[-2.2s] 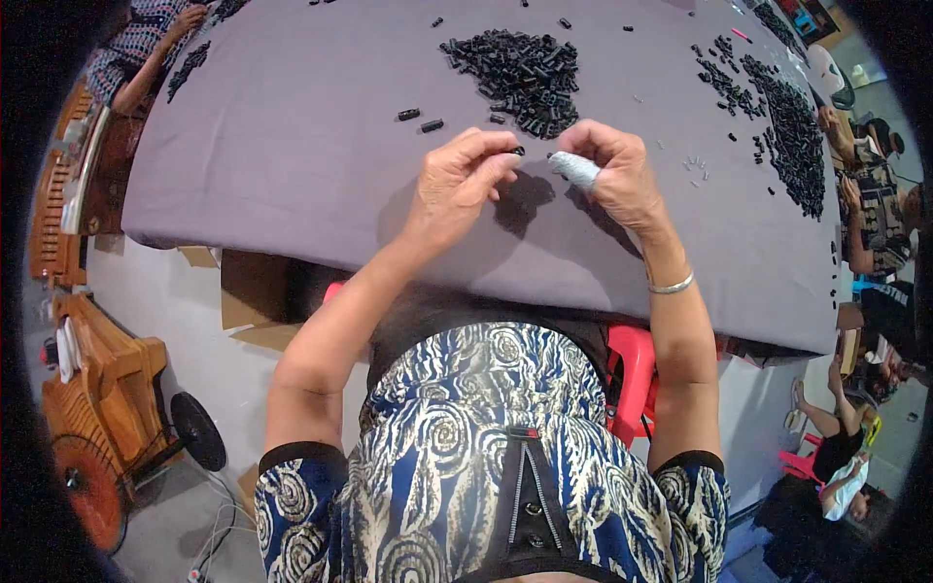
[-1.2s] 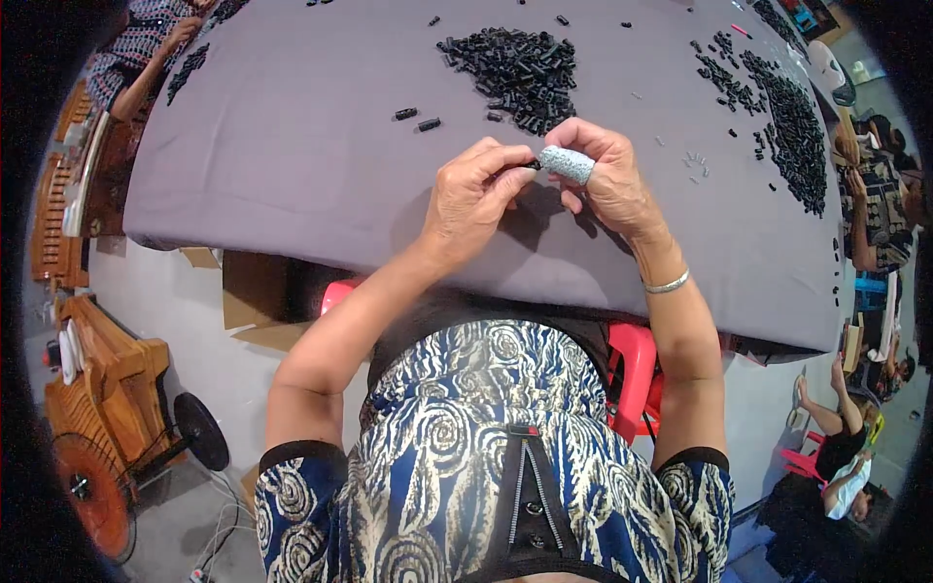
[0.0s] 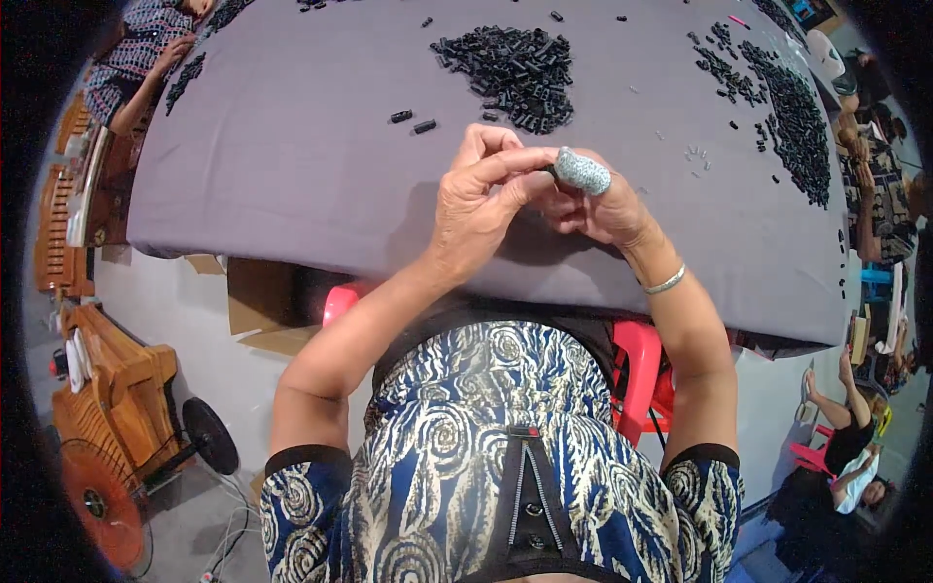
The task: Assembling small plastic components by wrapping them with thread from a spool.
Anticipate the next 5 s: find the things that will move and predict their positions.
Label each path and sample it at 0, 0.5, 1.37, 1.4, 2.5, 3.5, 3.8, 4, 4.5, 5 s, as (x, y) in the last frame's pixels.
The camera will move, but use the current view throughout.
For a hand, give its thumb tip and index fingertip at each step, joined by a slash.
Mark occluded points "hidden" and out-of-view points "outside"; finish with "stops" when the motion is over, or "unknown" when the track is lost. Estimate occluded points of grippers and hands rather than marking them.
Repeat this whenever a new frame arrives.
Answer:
black plastic cylinder: (550, 169) (481, 141) (383, 111) stops
black plastic cylinder: hidden hidden (497, 157) (497, 157) hidden (524, 174) (528, 173) (524, 164) (518, 157) (524, 170)
left hand: (545, 185)/(553, 156) (554, 197)/(558, 172) (431, 121)/(433, 107) (446, 130)/(450, 115) (525, 181)/(529, 158) (518, 184)/(523, 171) (522, 181)/(524, 169) (522, 175)/(524, 162) (514, 167)/(516, 154) (519, 178)/(520, 164)
right hand: (558, 153)/(553, 185) (567, 163)/(533, 203) (615, 103)/(620, 123) (615, 105)/(620, 123) (570, 172)/(571, 159) (668, 130)/(669, 124) (633, 136)/(639, 134) (565, 138)/(568, 139) (535, 144)/(531, 146) (537, 159)/(538, 161)

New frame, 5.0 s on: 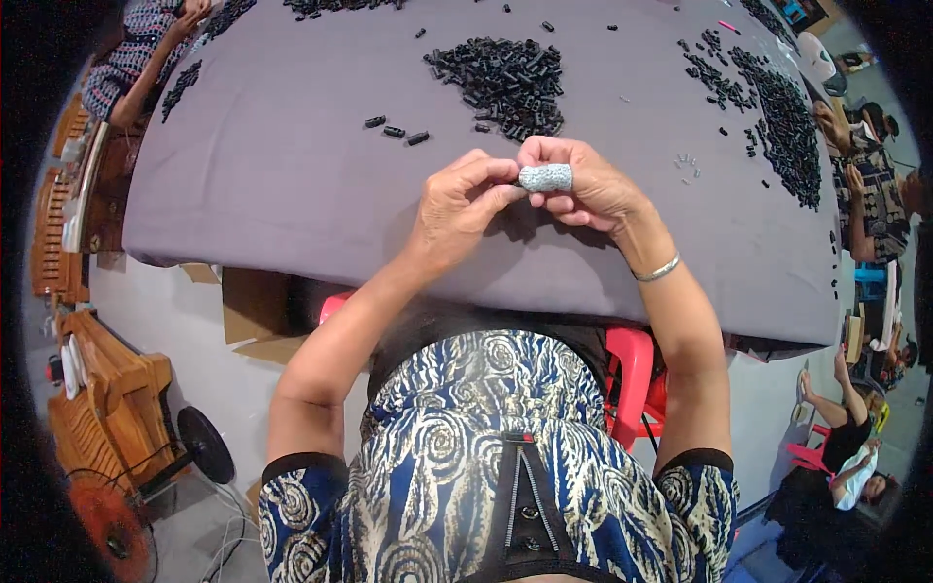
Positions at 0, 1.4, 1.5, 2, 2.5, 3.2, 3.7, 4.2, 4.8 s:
black plastic cylinder: (518, 181) (462, 138) (466, 137) (477, 146) (499, 157) (500, 169) (512, 159) (527, 190) (384, 110)
left hand: (512, 189)/(513, 175) (460, 144)/(461, 132) (462, 146)/(464, 133) (477, 156)/(478, 143) (498, 172)/(500, 153) (496, 177)/(500, 158) (508, 171)/(511, 157) (537, 205)/(544, 181) (380, 119)/(380, 106)
right hand: (530, 170)/(531, 172) (537, 155)/(524, 144) (519, 161)/(509, 149) (512, 156)/(512, 153) (523, 150)/(520, 147) (515, 164)/(514, 166) (549, 117)/(532, 151) (550, 186)/(478, 194) (637, 81)/(638, 101)

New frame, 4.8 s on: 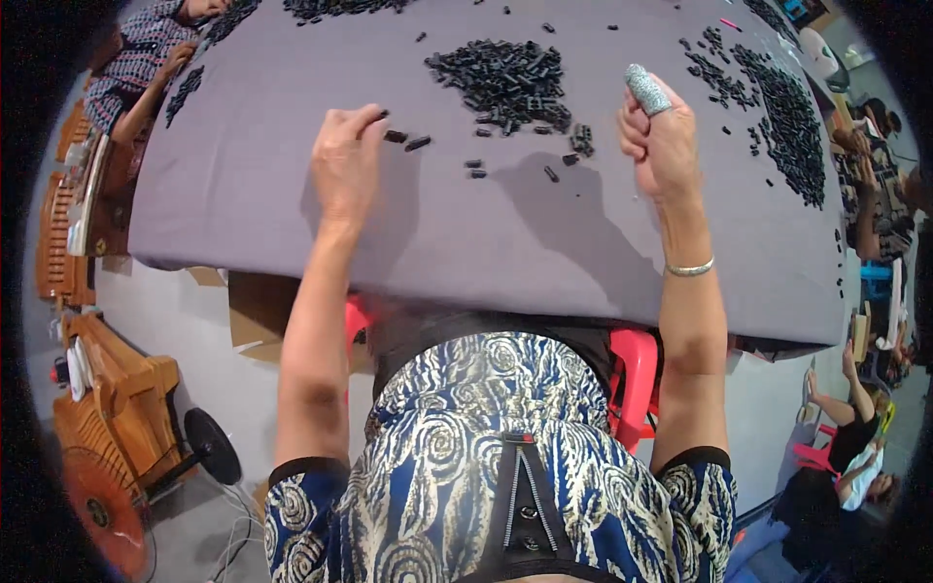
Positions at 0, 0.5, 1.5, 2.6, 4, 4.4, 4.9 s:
black plastic cylinder: hidden hidden hidden (501, 169) (522, 179) (519, 182) (510, 178)
left hand: (379, 124)/(378, 111) (426, 138)/(428, 123) (477, 168)/(479, 159) (495, 173)/(500, 162) (515, 198)/(515, 182) (513, 199)/(516, 183) (504, 187)/(508, 176)
right hand: (635, 80)/(636, 100) (624, 130)/(621, 133) (564, 199)/(567, 191) (514, 189)/(515, 174) (540, 167)/(541, 170) (530, 183)/(530, 182) (529, 189)/(524, 172)

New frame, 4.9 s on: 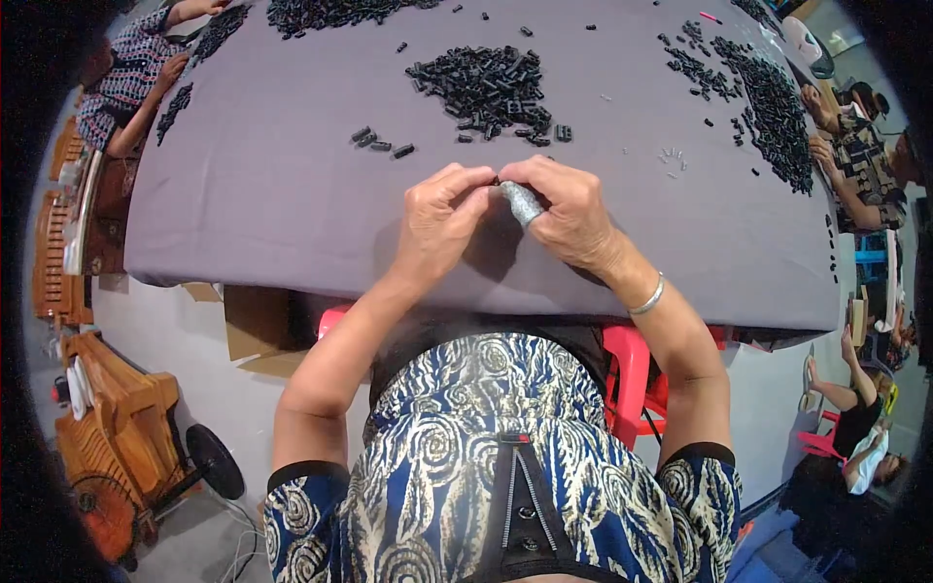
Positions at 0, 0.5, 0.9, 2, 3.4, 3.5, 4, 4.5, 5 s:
black plastic cylinder: (496, 181) (445, 142) (479, 167) (478, 166) (505, 181) stops
small black plastic insert: hidden hidden hidden (545, 155) (511, 179) stops
left hand: (490, 190)/(494, 179) (442, 152)/(446, 136) (473, 173)/(476, 162) (476, 175)/(477, 163) (500, 192)/(503, 180) (501, 194)/(503, 182) (492, 194)/(497, 179) (491, 187)/(494, 173) (501, 194)/(500, 177)
right hand: (514, 191)/(508, 175) (615, 117)/(607, 109) (562, 162)/(547, 151) (555, 165)/(550, 154) (521, 171)/(518, 170) (520, 172)/(519, 173) (515, 177)/(511, 183) (513, 179)/(510, 182) (522, 178)/(519, 179)

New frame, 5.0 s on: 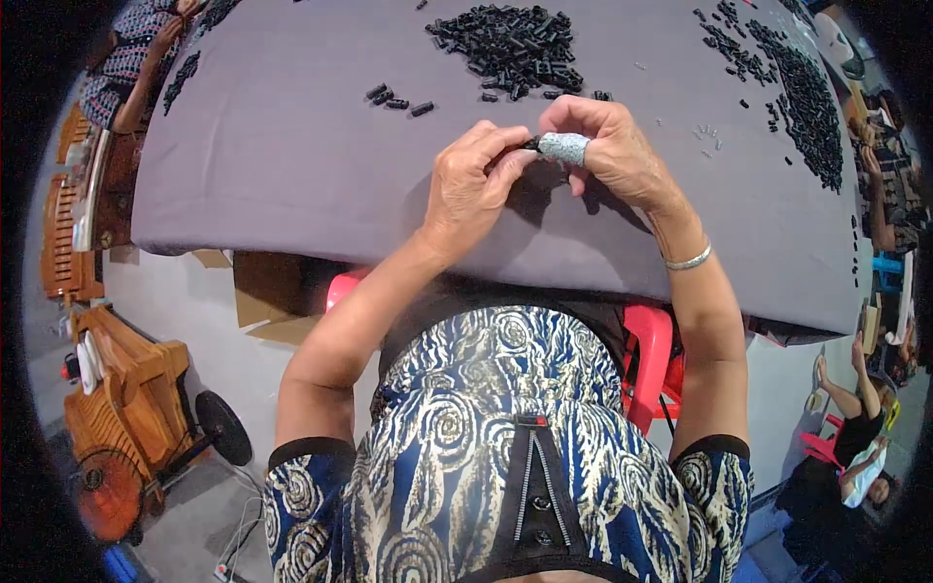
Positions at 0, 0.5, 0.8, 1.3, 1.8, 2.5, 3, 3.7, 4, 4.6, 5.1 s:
black plastic cylinder: (531, 143) (536, 149) (535, 157) (534, 154) (541, 143) (460, 100) (408, 79) hidden hidden hidden hidden
pile of black plastic cylinders: (510, 47) (510, 47) (510, 47) (510, 47) (510, 47) (510, 47) (510, 47) (510, 47) (510, 47) (510, 47) (539, 56)
left hand: (528, 157)/(527, 140) (526, 161)/(535, 146) (528, 166)/(537, 150) (520, 161)/(530, 143) (536, 158)/(536, 144) (557, 180)/(561, 151) (402, 91)/(405, 77) (430, 94)/(404, 59) (350, 85)/(345, 78) (440, 13)/outside (534, 69)/(525, 31)
right hand: (551, 141)/(547, 143) (553, 150)/(554, 153) (546, 155)/(548, 159) (546, 151)/(539, 152) (582, 110)/(564, 132) (567, 150)/(566, 179) (590, 104)/(596, 133) (616, 90)/(623, 102) (627, 83)/(635, 95) stops

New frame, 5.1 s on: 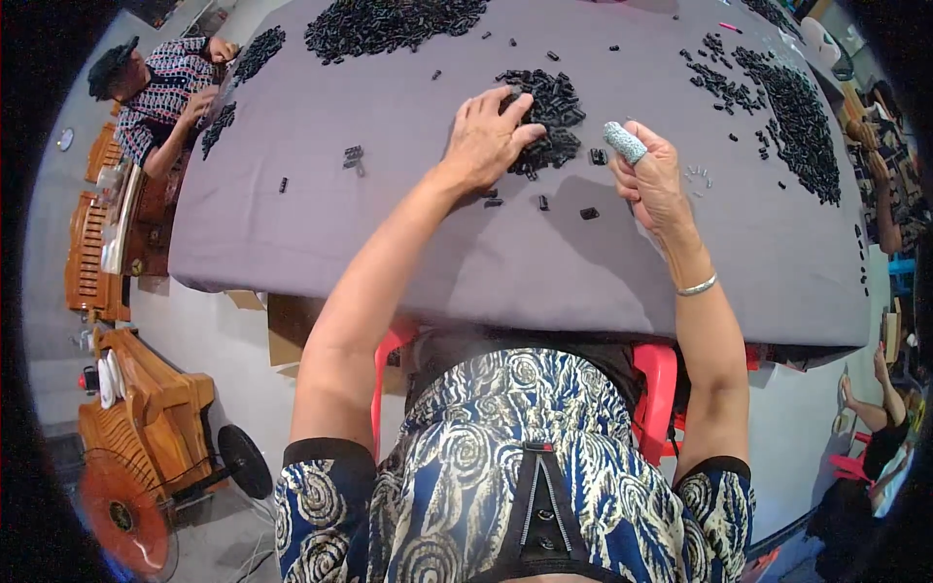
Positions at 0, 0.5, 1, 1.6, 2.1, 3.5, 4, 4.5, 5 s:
pile of black plastic cylinders: (538, 121) (554, 140) stops
black plastic cylinder: hidden hidden hidden (566, 164) (556, 176) (549, 191) (536, 173) hidden hidden
left hand: (536, 132)/(527, 96) (587, 205)/(563, 142) (519, 194)/(522, 169) (560, 176)/(560, 157) (540, 179)/(547, 167) (545, 204)/(547, 187) (542, 179)/(541, 169) (566, 186)/(553, 183) (570, 171)/(554, 173)
right hand: (614, 135)/(626, 153) (612, 136)/(619, 150) (630, 144)/(624, 132) (592, 174)/(591, 152) (577, 189)/(572, 160) (573, 180)/(570, 176) (581, 181)/(574, 175) (576, 190)/(574, 180) (568, 191)/(569, 174)

